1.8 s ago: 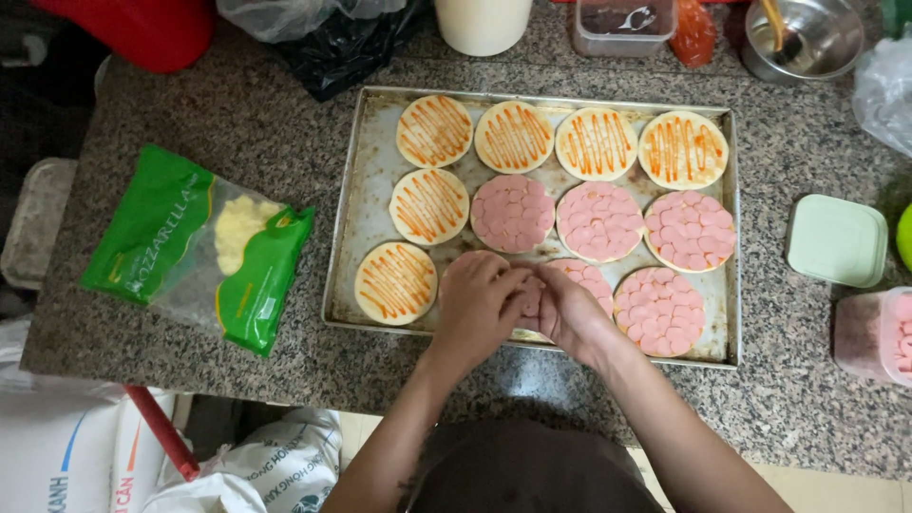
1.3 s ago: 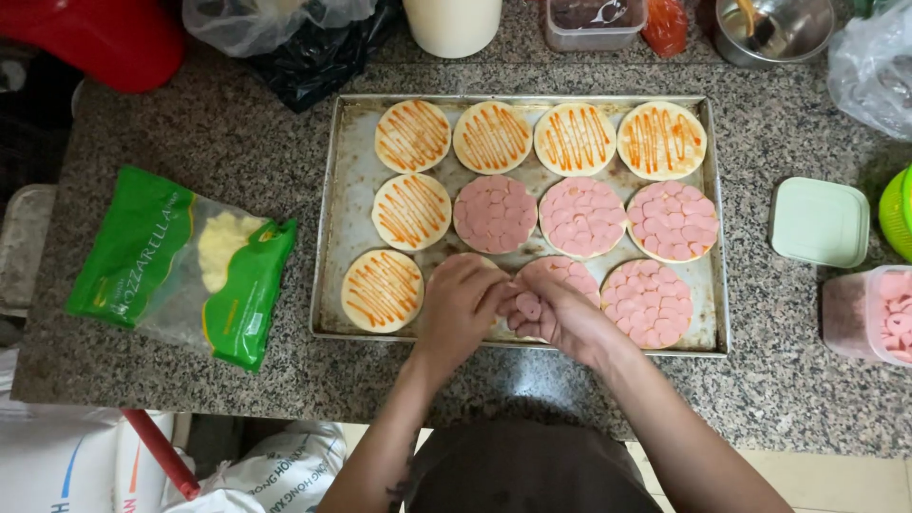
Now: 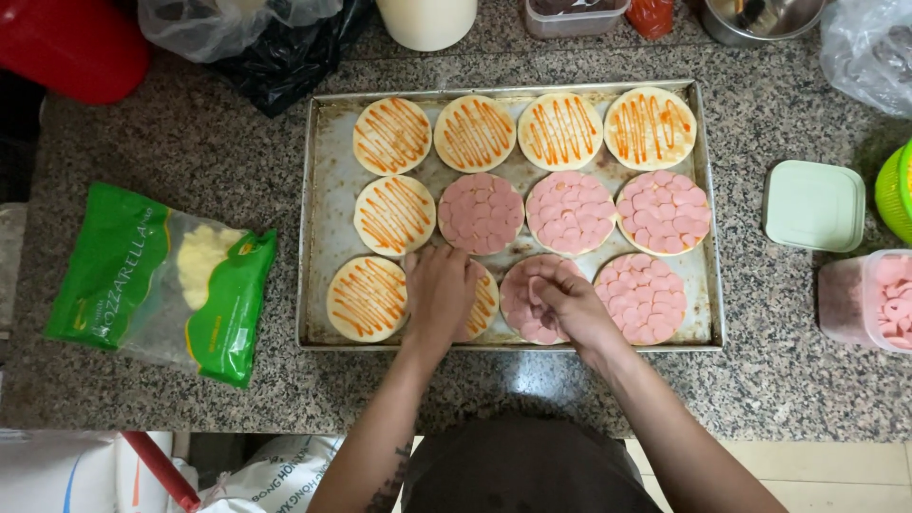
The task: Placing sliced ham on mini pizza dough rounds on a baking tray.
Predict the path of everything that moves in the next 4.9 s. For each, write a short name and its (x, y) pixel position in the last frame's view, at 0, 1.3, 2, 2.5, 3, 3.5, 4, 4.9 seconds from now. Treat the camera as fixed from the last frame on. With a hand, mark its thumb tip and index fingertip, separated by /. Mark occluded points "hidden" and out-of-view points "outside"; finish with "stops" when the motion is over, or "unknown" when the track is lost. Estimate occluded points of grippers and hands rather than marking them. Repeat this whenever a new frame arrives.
handful of ham slices: (540, 291) (516, 291) (537, 287) (529, 289) (524, 295) (530, 293) (523, 296) hidden
left hand: (477, 265)/(467, 270) (507, 276)/(498, 275) (491, 278)/(482, 285) (493, 281)/(478, 292) (489, 277)/(485, 282) (490, 292)/(480, 295) (488, 289)/(478, 286) (487, 322)/(480, 322)
right hand: (535, 282)/(526, 270) (520, 279)/(510, 269) (540, 282)/(531, 268) (531, 285)/(526, 277) (522, 284)/(520, 280) (531, 288)/(528, 278) (523, 292)/(522, 289) (536, 279)/(528, 276)

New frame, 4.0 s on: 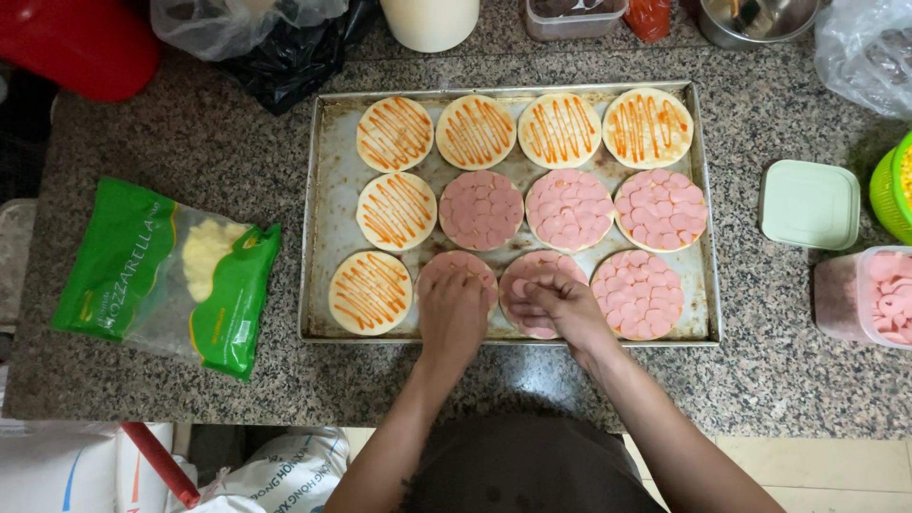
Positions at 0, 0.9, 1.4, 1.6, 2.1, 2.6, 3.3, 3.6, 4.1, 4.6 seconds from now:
handful of ham slices: hidden hidden hidden hidden hidden outside outside outside (684, 292) (563, 282)
left hand: (488, 285)/(478, 282) (486, 316)/(480, 317) (483, 303)/(472, 303) (483, 303)/(470, 304) (542, 282)/(534, 289) (704, 279)/(685, 279) (725, 310)/(712, 302) (760, 312)/(749, 303) (728, 299)/(730, 282) (557, 275)/(556, 275)
right hand: (523, 287)/(522, 284) (535, 274)/(527, 272) (537, 276)/(527, 275) (536, 277)/(527, 277) (644, 268)/(631, 266) outside outside outside (713, 237)/(654, 239) (559, 285)/(551, 265)

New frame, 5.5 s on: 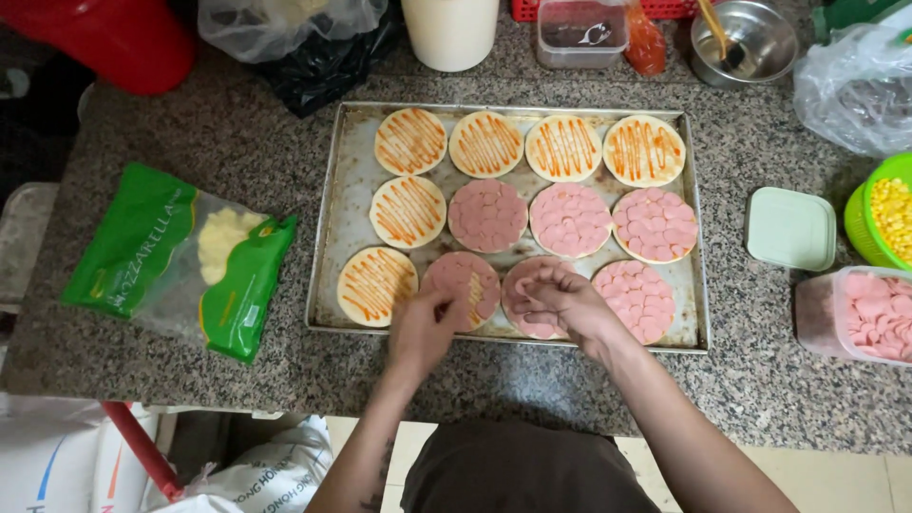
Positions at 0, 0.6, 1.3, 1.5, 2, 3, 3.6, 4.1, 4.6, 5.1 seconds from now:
handful of ham slices: (530, 291) (528, 297) (501, 298) (514, 295) (519, 297) (521, 288) (515, 292) (500, 297) (513, 294) (509, 296)
left hand: (459, 300)/(458, 309) (473, 315)/(460, 319) (492, 289)/(489, 296) (462, 268)/(456, 274) (477, 271)/(466, 275) (457, 275)/(453, 276) (473, 275)/(463, 293) (490, 289)/(485, 285) (478, 298)/(468, 305) (475, 297)/(466, 308)
right hand: (526, 287)/(521, 280) (523, 293)/(518, 289) (502, 301)/(497, 290) (513, 289)/(506, 281) (518, 293)/(509, 282) (524, 274)/(519, 274) (518, 287)/(515, 284) (502, 293)/(497, 287) (514, 290)/(509, 279) (509, 290)/(506, 288)

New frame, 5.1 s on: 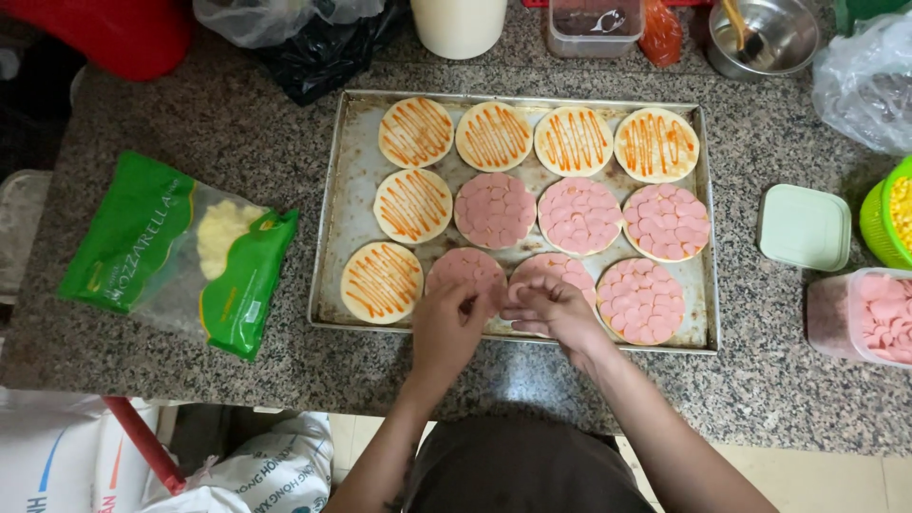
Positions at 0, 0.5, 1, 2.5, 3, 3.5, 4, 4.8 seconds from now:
handful of ham slices: hidden hidden hidden hidden hidden hidden (866, 302) outside
left hand: (485, 298)/(476, 309) (505, 308)/(500, 313) (463, 278)/(458, 281) (410, 171)/(401, 173) (435, 195)/(429, 195) (611, 250)/(613, 240) (669, 285)/(665, 277) (675, 305)/(675, 295)
right hand: (519, 290)/(516, 288) (510, 314)/(506, 311) (496, 283)/(495, 283) (484, 232)/(476, 237) (565, 230)/(554, 233) (899, 326)/(877, 323) (837, 280)/(906, 291) outside

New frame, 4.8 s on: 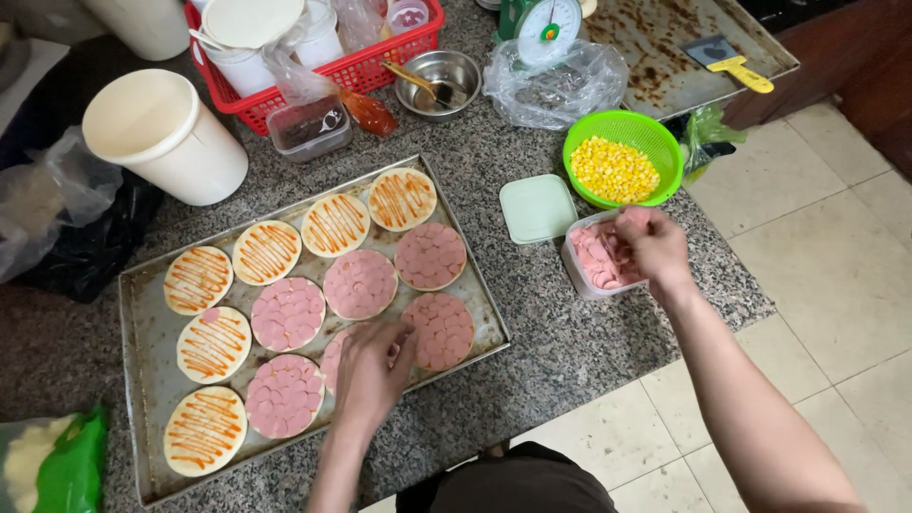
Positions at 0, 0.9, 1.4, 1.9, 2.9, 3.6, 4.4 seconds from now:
handful of ham slices: (633, 225) (369, 316) (278, 350) (235, 347) (252, 336) (222, 338) (252, 339)
small round ham slice: hidden hidden hidden (210, 346) (212, 330) (205, 331) (196, 333)
left hand: (413, 342)/(413, 332) (329, 324)/(329, 307) (222, 360)/(223, 354) (198, 349)/(194, 351) (210, 331)/(209, 336) (220, 334)/(221, 329) (210, 346)/(209, 350)
right hand: (624, 219)/(620, 218) (366, 296)/(362, 297) (273, 321)/(272, 332) (230, 333)/(234, 336) (249, 333)/(253, 327) (216, 331)/(221, 333) (247, 333)/(250, 332)

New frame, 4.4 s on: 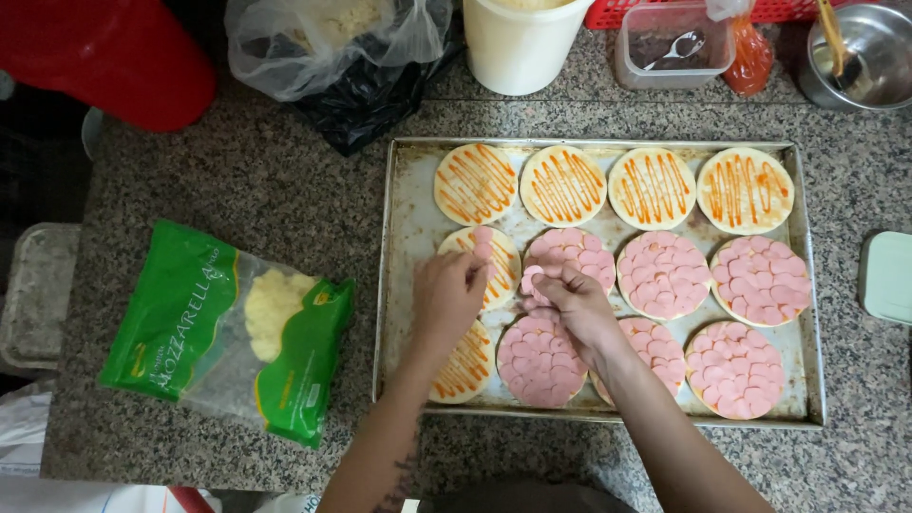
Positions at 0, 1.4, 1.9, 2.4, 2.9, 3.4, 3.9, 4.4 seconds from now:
handful of ham slices: (537, 285) (528, 295) (539, 293) (532, 299) (520, 314) (525, 311) (517, 308) (513, 301)
left hand: (489, 271)/(481, 272) (512, 290)/(505, 289) (488, 290)/(485, 291) (478, 282)/(470, 287) (483, 295)/(478, 295) (480, 301)/(472, 305) (499, 298)/(495, 305) (468, 275)/(468, 273)
right hand: (537, 277)/(533, 275) (528, 270)/(524, 280) (542, 274)/(535, 283) (530, 281)/(525, 287) (514, 298)/(504, 292) (531, 301)/(520, 284) (513, 301)/(508, 281) (514, 289)/(503, 278)

